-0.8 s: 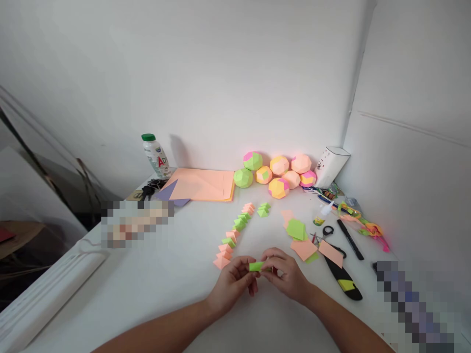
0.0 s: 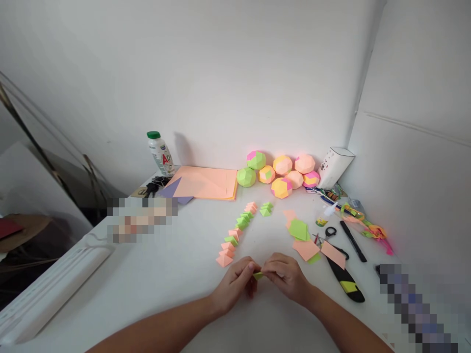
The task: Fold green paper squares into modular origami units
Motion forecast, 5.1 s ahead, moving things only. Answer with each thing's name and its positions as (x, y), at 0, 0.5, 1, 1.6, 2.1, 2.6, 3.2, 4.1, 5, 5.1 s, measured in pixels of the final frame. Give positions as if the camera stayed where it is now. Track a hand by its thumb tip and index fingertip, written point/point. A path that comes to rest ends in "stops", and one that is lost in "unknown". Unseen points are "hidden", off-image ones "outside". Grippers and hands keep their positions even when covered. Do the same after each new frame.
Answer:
left hand: (255, 263)/(259, 281) (261, 271)/(252, 278) (260, 274)/(256, 280) (258, 271)/(263, 264) (258, 275)/(266, 261) (258, 275)/(266, 260) (260, 277)/(267, 263) (262, 276)/(270, 276) (263, 277)/(262, 291) (263, 277)/(260, 294)
right hand: (267, 270)/(261, 275) (265, 272)/(261, 258) (261, 273)/(272, 281) (264, 273)/(267, 277) (265, 268)/(267, 274) (264, 272)/(273, 280) (264, 273)/(264, 278) (264, 271)/(266, 272) (265, 273)/(268, 278) (264, 274)/(265, 277)

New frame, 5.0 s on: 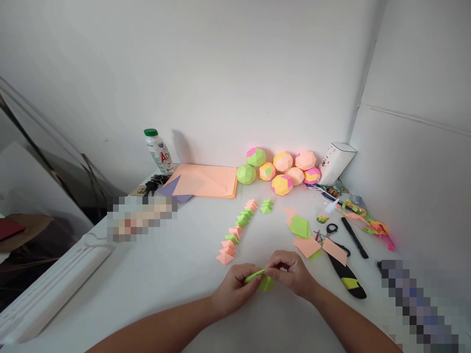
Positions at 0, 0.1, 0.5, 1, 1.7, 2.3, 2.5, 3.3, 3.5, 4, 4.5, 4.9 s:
green folded origami paper: (261, 277) (261, 277) (262, 272) (265, 277) (268, 279) (267, 285) (266, 282) (266, 270) (266, 275) (265, 272) (263, 272) (261, 274)
left hand: (264, 275)/(263, 289) (264, 275)/(261, 292) (264, 272)/(265, 273) (263, 271)/(260, 273) (258, 264)/(252, 275) (263, 277)/(257, 281) (262, 277)/(257, 281) (259, 265)/(253, 273) (260, 265)/(258, 275) (255, 258)/(256, 265) (252, 255)/(255, 261) (254, 261)/(250, 264)
right hand: (266, 271)/(269, 276) (265, 272)/(267, 274) (266, 267)/(264, 270) (267, 270)/(262, 276) (268, 269)/(267, 278) (265, 275)/(266, 284) (268, 274)/(267, 281) (278, 257)/(280, 262) (268, 266)/(267, 268) (268, 263)/(264, 265) (264, 266)/(260, 255) (262, 273)/(266, 271)

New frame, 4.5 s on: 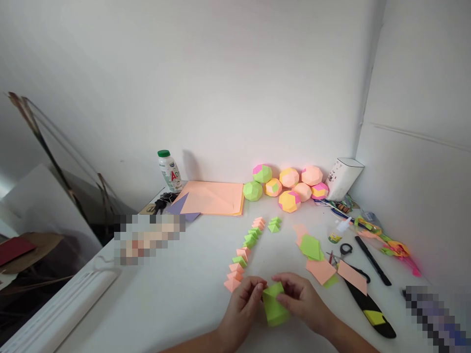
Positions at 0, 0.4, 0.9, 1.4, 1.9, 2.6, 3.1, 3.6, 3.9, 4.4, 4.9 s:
green folded origami paper: (274, 303) (272, 305) (270, 297) (273, 304) (274, 310) (273, 311) (276, 309) (275, 312) (276, 312) (276, 310) (278, 317)
left hand: (262, 282)/(266, 289) (265, 289)/(261, 292) (271, 302)/(273, 282) (274, 301)/(281, 295) (275, 302)/(284, 309) (276, 304)/(280, 317) (276, 302)/(277, 315) (274, 300)/(280, 311) (275, 298)/(280, 310) (268, 296)/(264, 306) (272, 308)/(267, 318)
right hand: (275, 296)/(271, 282) (274, 304)/(278, 301) (275, 294)/(281, 301) (277, 297)/(284, 300) (277, 300)/(278, 299) (280, 292)/(283, 298) (278, 297)/(278, 295) (277, 297)/(277, 301) (276, 300)/(275, 303) (277, 298)/(279, 305) (278, 308)/(278, 314)

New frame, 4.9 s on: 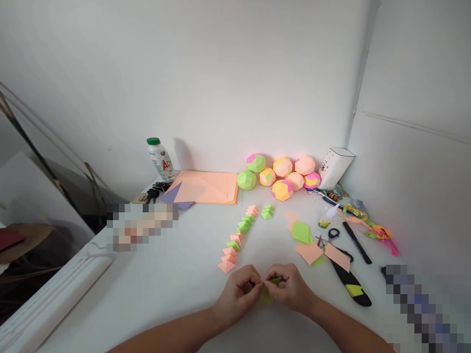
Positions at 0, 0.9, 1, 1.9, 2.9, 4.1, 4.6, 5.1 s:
green folded origami paper: (268, 291) (264, 282) (265, 280) (262, 283) (262, 281) stops
left hand: (263, 284)/(258, 293) (256, 278)/(251, 288) (255, 274)/(249, 286) (262, 277)/(259, 271) (265, 286)/(266, 264) (264, 278)/(268, 281) (265, 280)/(266, 286) (264, 277)/(262, 285)
right hand: (268, 284)/(267, 289) (269, 273)/(272, 280) (270, 270)/(273, 277) (265, 279)/(268, 280) (267, 270)/(270, 277) (267, 276)/(270, 268) (268, 274)/(271, 277) (268, 271)/(272, 274)

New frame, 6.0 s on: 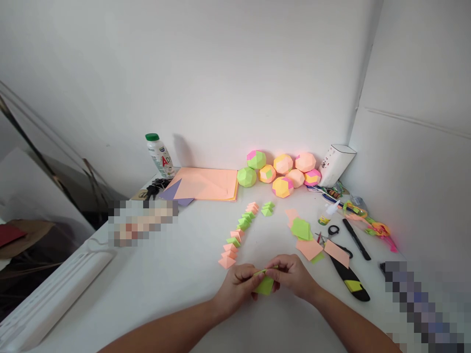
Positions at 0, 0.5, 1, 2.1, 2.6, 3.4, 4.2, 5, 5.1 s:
green folded origami paper: (264, 283) (265, 285) (265, 289) (267, 279) (268, 274) (267, 284) (267, 280) (264, 276) (264, 277)
left hand: (265, 273)/(268, 288) (265, 273)/(271, 289) (263, 280)/(261, 290) (262, 273)/(257, 275) (262, 273)/(256, 283) (266, 286)/(275, 269) (262, 273)/(259, 266) (264, 277)/(274, 273) (263, 277)/(274, 274)
right hand: (267, 272)/(267, 274) (267, 272)/(267, 275) (267, 281)/(268, 284) (273, 273)/(276, 279) (264, 274)/(274, 279) (263, 279)/(277, 276) (267, 273)/(274, 277) (268, 273)/(273, 269) (268, 273)/(271, 270)

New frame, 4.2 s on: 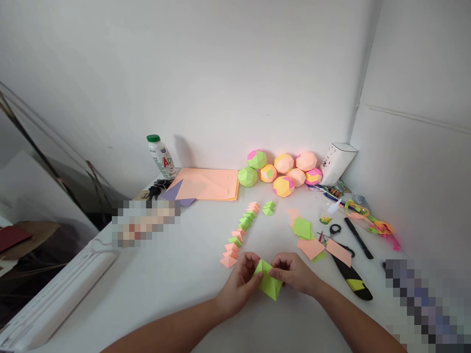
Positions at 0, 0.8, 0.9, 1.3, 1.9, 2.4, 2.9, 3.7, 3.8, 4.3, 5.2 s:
green folded origami paper: (269, 279) (266, 275) (266, 276) (266, 278) (269, 272) (271, 278) (272, 281) (268, 290) (269, 283) (272, 282) (265, 276)
left hand: (264, 272)/(260, 265) (266, 276)/(276, 272) (265, 276)/(275, 273) (265, 276)/(272, 284) (265, 272)/(265, 281) (267, 272)/(266, 273) (265, 270)/(262, 278) (265, 279)/(259, 285) (264, 277)/(257, 282) (263, 271)/(256, 279) (260, 263)/(257, 257)
right hand: (269, 272)/(276, 276) (269, 272)/(274, 268) (269, 272)/(272, 269) (269, 275)/(273, 275) (270, 269)/(270, 268) (269, 270)/(266, 272) (270, 269)/(268, 276) (272, 279)/(271, 285) (277, 271)/(277, 276) (271, 270)/(273, 276) (271, 272)/(266, 262)

